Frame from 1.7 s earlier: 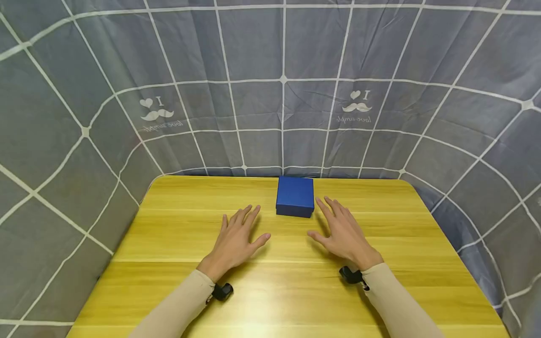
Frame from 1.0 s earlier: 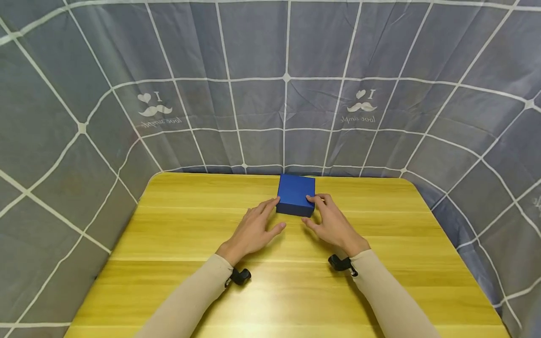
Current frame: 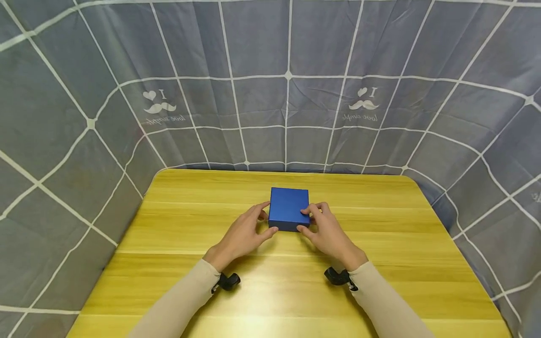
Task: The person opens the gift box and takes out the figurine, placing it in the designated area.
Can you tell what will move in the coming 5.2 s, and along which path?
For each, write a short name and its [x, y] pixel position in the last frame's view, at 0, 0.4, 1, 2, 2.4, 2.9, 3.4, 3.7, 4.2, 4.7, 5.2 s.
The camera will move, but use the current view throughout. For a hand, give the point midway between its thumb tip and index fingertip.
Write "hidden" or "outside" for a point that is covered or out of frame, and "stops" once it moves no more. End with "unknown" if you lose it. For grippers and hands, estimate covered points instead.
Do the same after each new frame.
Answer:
blue gift box lid: [289, 207] [290, 219] [287, 234] [288, 236] [288, 235] [289, 235] [288, 228] [285, 221] [273, 207] [262, 201] [250, 197]
dark blue gift box base with toys: [288, 227] [290, 240] [288, 258] [288, 241] stops
left hand: [271, 215] [271, 221] [270, 234] [271, 236] [272, 236] [272, 235] [271, 229] [268, 224] [258, 206] [245, 196] [237, 192]
right hand: [297, 222] [299, 234] [301, 239] [299, 237] [299, 237] [299, 235] [299, 228] [297, 217] [288, 199] [279, 195] [265, 194]

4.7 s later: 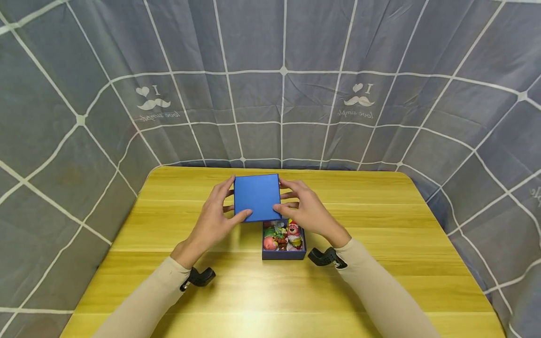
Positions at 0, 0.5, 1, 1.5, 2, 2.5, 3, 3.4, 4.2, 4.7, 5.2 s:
blue gift box lid: [257, 198] [244, 194] [234, 195] [229, 202] [225, 206] stops
left hand: [240, 193] [231, 189] [221, 189] [216, 198] [209, 212] [208, 212] [238, 215] [264, 227] [274, 231] stops
right hand: [273, 192] [259, 191] [251, 193] [246, 205] [238, 223] [240, 223] [256, 214] [272, 214] [288, 228] [288, 231] [288, 235]

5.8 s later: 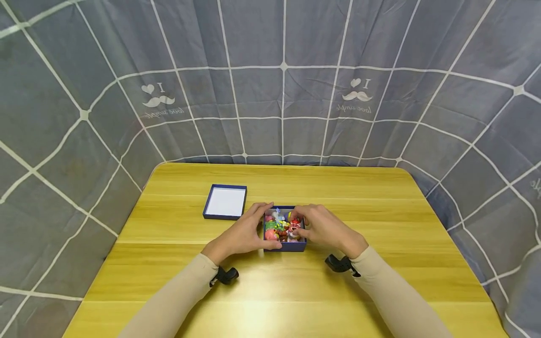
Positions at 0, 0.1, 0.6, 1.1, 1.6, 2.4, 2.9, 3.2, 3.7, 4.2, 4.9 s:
red and white figurine: [294, 225] [294, 225] [295, 225] [296, 224] [298, 221] [302, 212] [307, 205] [312, 200] [321, 196] [323, 190] [323, 190]
right hand: [289, 228] [289, 228] [290, 226] [290, 225] [292, 222] [297, 213] [303, 205] [309, 200] [318, 195] [321, 188] [322, 188]

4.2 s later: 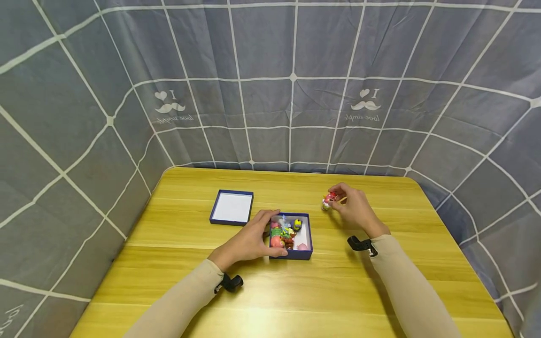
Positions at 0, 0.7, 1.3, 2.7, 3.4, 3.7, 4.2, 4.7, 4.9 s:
light blue figurine: [285, 223] [285, 223] [285, 223] [285, 223] [285, 223] [285, 223] [285, 223] [286, 214] [286, 211]
right hand: [327, 198] [328, 197] [328, 195] [292, 212] [283, 218] stops

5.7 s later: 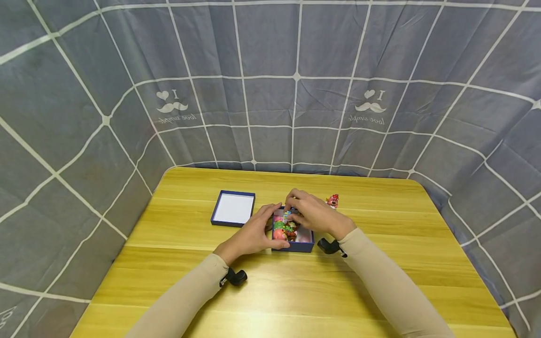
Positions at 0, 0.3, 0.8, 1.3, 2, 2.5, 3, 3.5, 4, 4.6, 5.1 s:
light blue figurine: [288, 215] [288, 214] [287, 212] [286, 210] [287, 212] [291, 212] [298, 215] [309, 215] [321, 213] [332, 212] [345, 209]
right hand: [285, 216] [284, 214] [283, 211] [282, 210] [283, 213] [286, 215] [292, 217] [301, 216] [312, 214] [328, 215] [339, 211]

